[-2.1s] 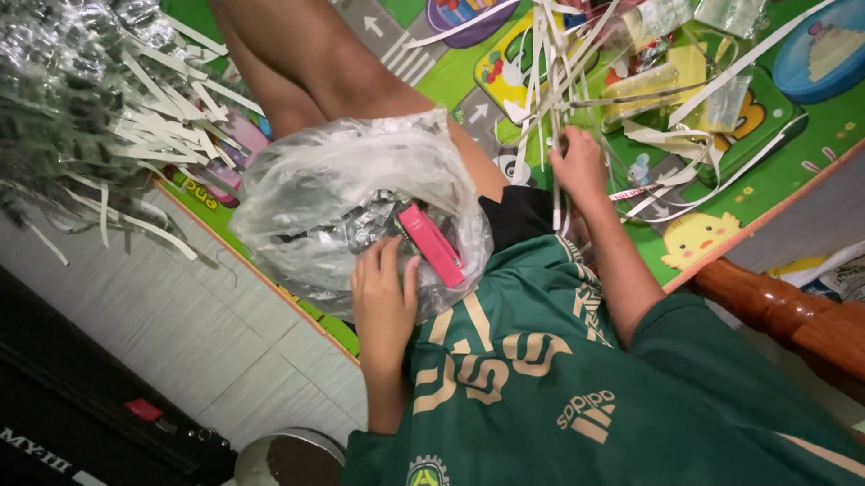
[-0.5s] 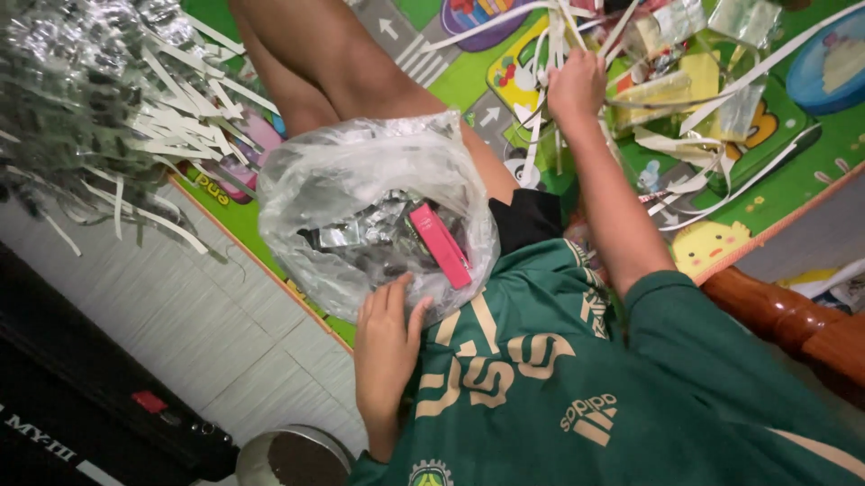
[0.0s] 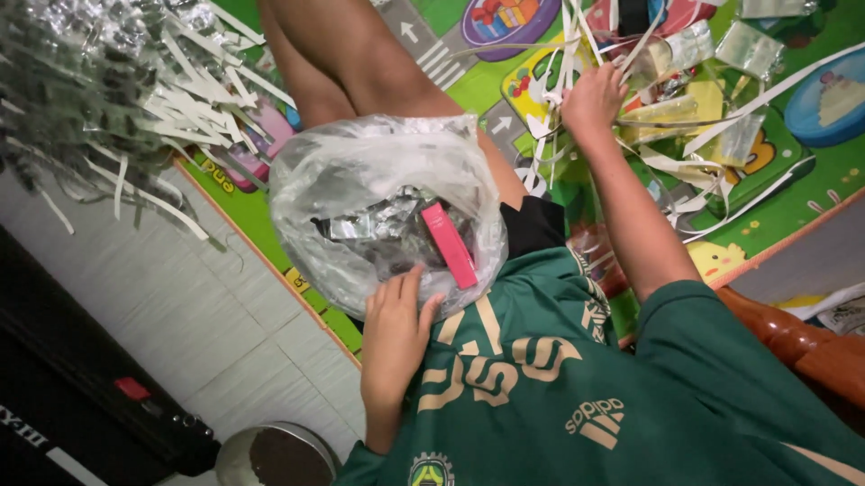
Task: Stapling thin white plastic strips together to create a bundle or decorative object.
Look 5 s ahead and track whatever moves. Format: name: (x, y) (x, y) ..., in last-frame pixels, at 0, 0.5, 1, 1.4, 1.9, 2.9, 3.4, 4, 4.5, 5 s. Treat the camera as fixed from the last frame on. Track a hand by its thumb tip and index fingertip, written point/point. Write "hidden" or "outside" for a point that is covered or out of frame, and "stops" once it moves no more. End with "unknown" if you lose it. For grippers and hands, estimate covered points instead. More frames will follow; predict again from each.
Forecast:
long white plastic strip: hidden hidden (691, 36) (741, 84) (466, 190) (554, 220) (337, 224) (288, 287) (316, 231) (257, 273)
tangled bunch of white strips: (574, 81) (622, 68) (647, 96) (628, 141) stops
left hand: (440, 299)/(421, 268) (441, 299)/(421, 266) (441, 296)/(421, 264) (452, 286)/(461, 275) (478, 265)/(479, 270) (610, 50)/(621, 60) unknown
right hand: (565, 88)/(588, 80) (627, 66)/(633, 73) (687, 79)/(689, 71) (739, 124)/(790, 103) (478, 298)/(507, 321) (489, 383)/(520, 393) (450, 313)/(452, 315) (409, 363)/(422, 360) (391, 309)/(391, 310) (357, 257)/(337, 244)

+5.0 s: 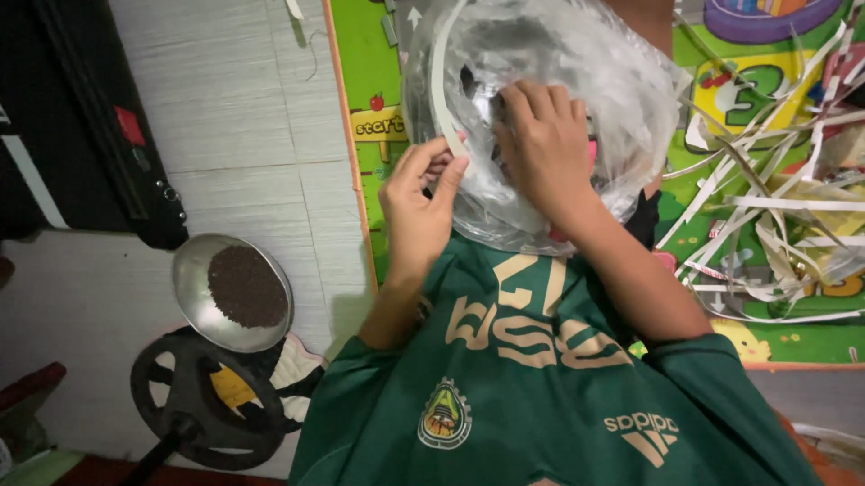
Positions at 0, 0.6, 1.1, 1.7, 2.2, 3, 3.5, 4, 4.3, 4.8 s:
pink stapler: (589, 159) (589, 159) (589, 159) (589, 159) (589, 159) (589, 159) (589, 159) (589, 159) (579, 183) (686, 188)
long white plastic strip: (438, 68) (524, 75) (525, 88) (549, 102) (541, 110) (551, 120) (560, 125) (556, 126) (540, 119) (541, 111)
small clear packet with dark contents: hidden (568, 179) (572, 210) (564, 219) (567, 215) (565, 221) (567, 225) (568, 217) (552, 207) (555, 196)
left hand: (468, 160)/(460, 141) (533, 163)/(554, 154) (542, 173)/(545, 154) (561, 190)/(559, 165) (565, 191)/(561, 179) (564, 195)/(560, 176) (565, 200)/(563, 189) (558, 197)/(557, 188) (541, 196)/(543, 181) (541, 194)/(539, 179)
right hand: (505, 126)/(506, 97) (591, 175)/(599, 153) (584, 188)/(589, 176) (578, 180)/(591, 174) (582, 185)/(585, 180) (570, 196)/(572, 200) (572, 202)/(573, 206) (598, 182)/(584, 197) (562, 183)/(613, 143) (768, 171)/(691, 155)

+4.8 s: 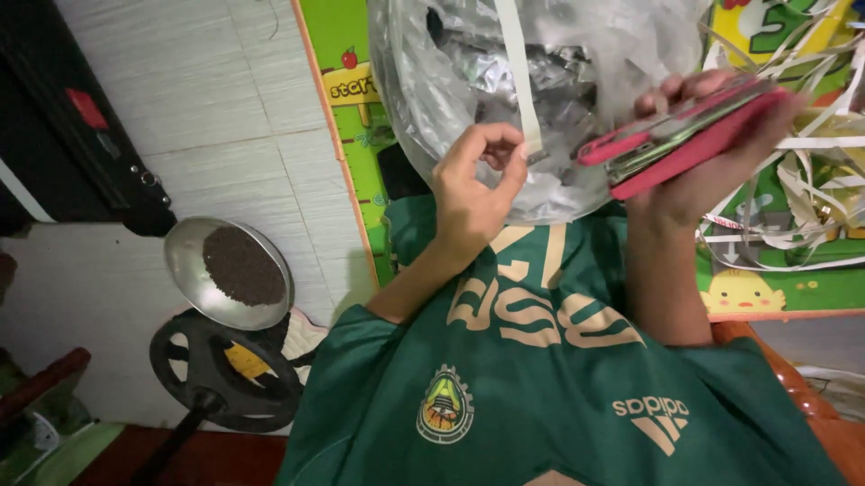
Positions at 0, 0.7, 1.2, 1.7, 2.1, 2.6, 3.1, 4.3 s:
pink stapler: (692, 135) (677, 124) (681, 124) (684, 133) (683, 132) (678, 117) (673, 117) (620, 158)
long white plastic strip: (516, 57) (549, 53) (556, 54) (523, 57) (536, 60) (574, 58) (577, 58) (489, 52)
small clear packet with dark contents: (539, 158) (566, 163) (569, 162) hidden hidden hidden hidden (517, 145)
left hand: (523, 156)/(520, 139) (549, 153)/(549, 140) (555, 152)/(556, 141) (559, 152)/(558, 139) (563, 155)/(560, 144) (606, 185)/(578, 124) (605, 166)/(579, 131) (506, 121)/(497, 106)
right hand: (791, 110)/(697, 96) (789, 108)/(697, 86) (795, 106)/(701, 91) (782, 125)/(695, 105) (779, 125)/(695, 107) (781, 99)/(688, 90) (768, 90)/(680, 92) (591, 190)/(585, 143)

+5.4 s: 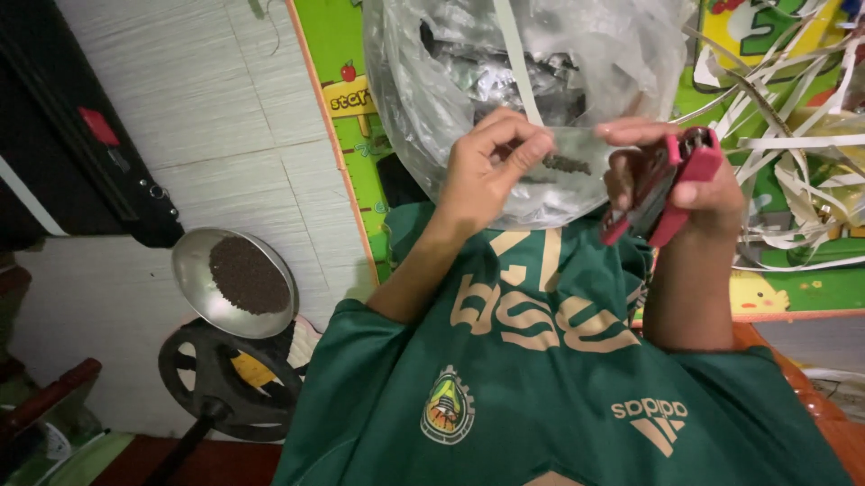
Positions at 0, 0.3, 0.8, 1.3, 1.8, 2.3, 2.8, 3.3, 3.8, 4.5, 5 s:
pink stapler: (665, 182) (645, 186) (621, 186) (616, 187) (643, 171) (617, 163) (611, 148) (601, 148) (593, 134) (557, 141) (557, 141)
long white plastic strip: (515, 54) (525, 52) (528, 57) (492, 59) (501, 60) (485, 63) (490, 62) (480, 62) (470, 61) (396, 15) outside
small clear packet with dark contents: (568, 153) (555, 167) (555, 182) (542, 160) (550, 158) (534, 156) (542, 156) (540, 151) (531, 146) hidden hidden
left hand: (548, 147)/(551, 151) (544, 147)/(558, 157) (553, 164)/(563, 151) (535, 151)/(542, 132) (524, 159)/(540, 135) (518, 154)/(521, 120) (526, 147)/(478, 66) (527, 144)/(462, 68) (512, 136)/(457, 69) (492, 148)/(428, 107) (502, 132)/(451, 85)
right hand: (684, 197)/(618, 134) (650, 209)/(596, 165) (599, 225)/(567, 175) (595, 217)/(568, 170) (620, 214)/(590, 159) (600, 198)/(589, 157) (557, 160)/(593, 125) (554, 158)/(584, 128) (579, 116)/(613, 73) (504, 141)/(506, 141) (511, 120)/(519, 121)

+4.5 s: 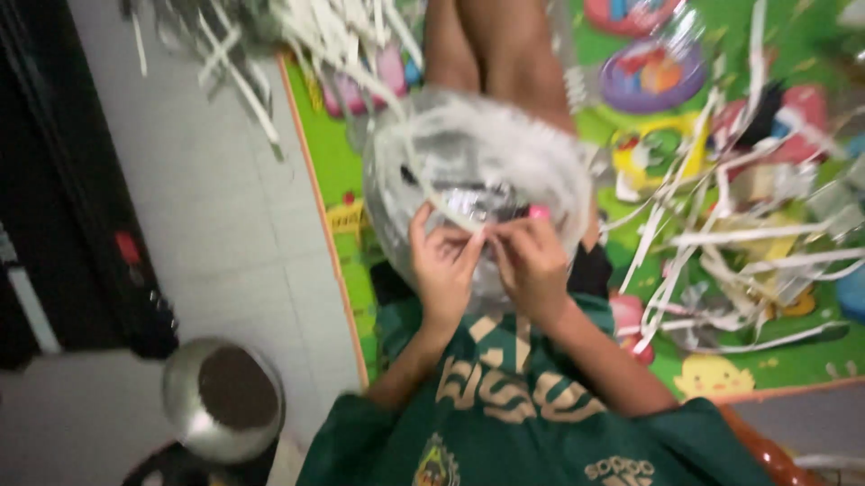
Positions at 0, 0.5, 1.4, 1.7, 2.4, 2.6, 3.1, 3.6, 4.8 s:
long white plastic strip: (408, 142) (416, 124) (470, 147) (470, 153) (485, 159) (502, 158) (455, 146) (434, 157) (445, 179)
small clear packet with dark contents: hidden hidden (513, 243) hidden hidden hidden (510, 217) (524, 227) (510, 264)
left hand: (483, 237)/(430, 204) (490, 224)/(449, 188) (512, 225)/(507, 216) (522, 227)/(512, 217) (531, 240)/(520, 231) (525, 234)/(522, 233) (495, 210)/(487, 210) (501, 228)/(493, 208) (502, 245)/(498, 234)
right hand: (492, 232)/(493, 233) (498, 216)/(504, 217) (521, 228)/(521, 228) (530, 219)/(526, 224) (538, 230)/(531, 237) (538, 228)/(533, 235) (543, 251)/(537, 259) (721, 206)/(725, 201) (510, 244)/(512, 245)

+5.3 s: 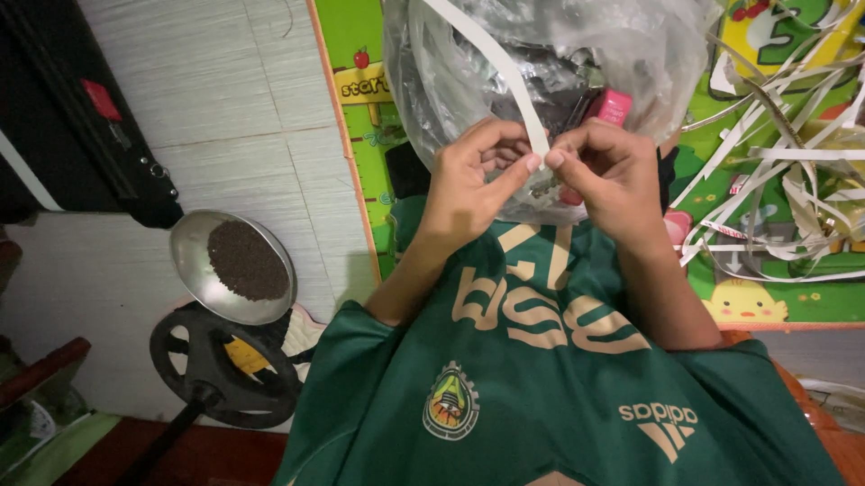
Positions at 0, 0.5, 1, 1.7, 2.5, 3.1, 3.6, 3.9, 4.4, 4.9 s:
pink stapler: (600, 128) (600, 128) (592, 127) (673, 116) (660, 126) (679, 117) (706, 114) (712, 113) (713, 107) (667, 123)
long white plastic strip: (500, 61) (511, 61) (490, 56) (511, 58) (564, 60) (571, 59) (576, 59) (580, 57) (587, 51) (536, 48)
small clear packet with dark contents: (545, 182) (546, 181) (540, 171) (568, 161) hidden hidden hidden hidden hidden (542, 158)
left hand: (541, 157)/(540, 139) (540, 156)/(533, 146) (529, 156)/(522, 147) (546, 164)/(545, 150) (553, 158)/(558, 144) (562, 148)/(550, 139) (602, 173)/(579, 127) (604, 167)/(580, 128) (607, 163)/(587, 121) (537, 109)/(541, 92)
right hand: (547, 160)/(551, 162) (548, 154)/(553, 159) (565, 132)/(641, 72) (763, 84)/(696, 77) (746, 106)/(680, 93) (749, 99)/(678, 95) (754, 92)/(685, 97) (753, 88)/(684, 95) (752, 87)/(683, 90) (696, 78)/(665, 76)

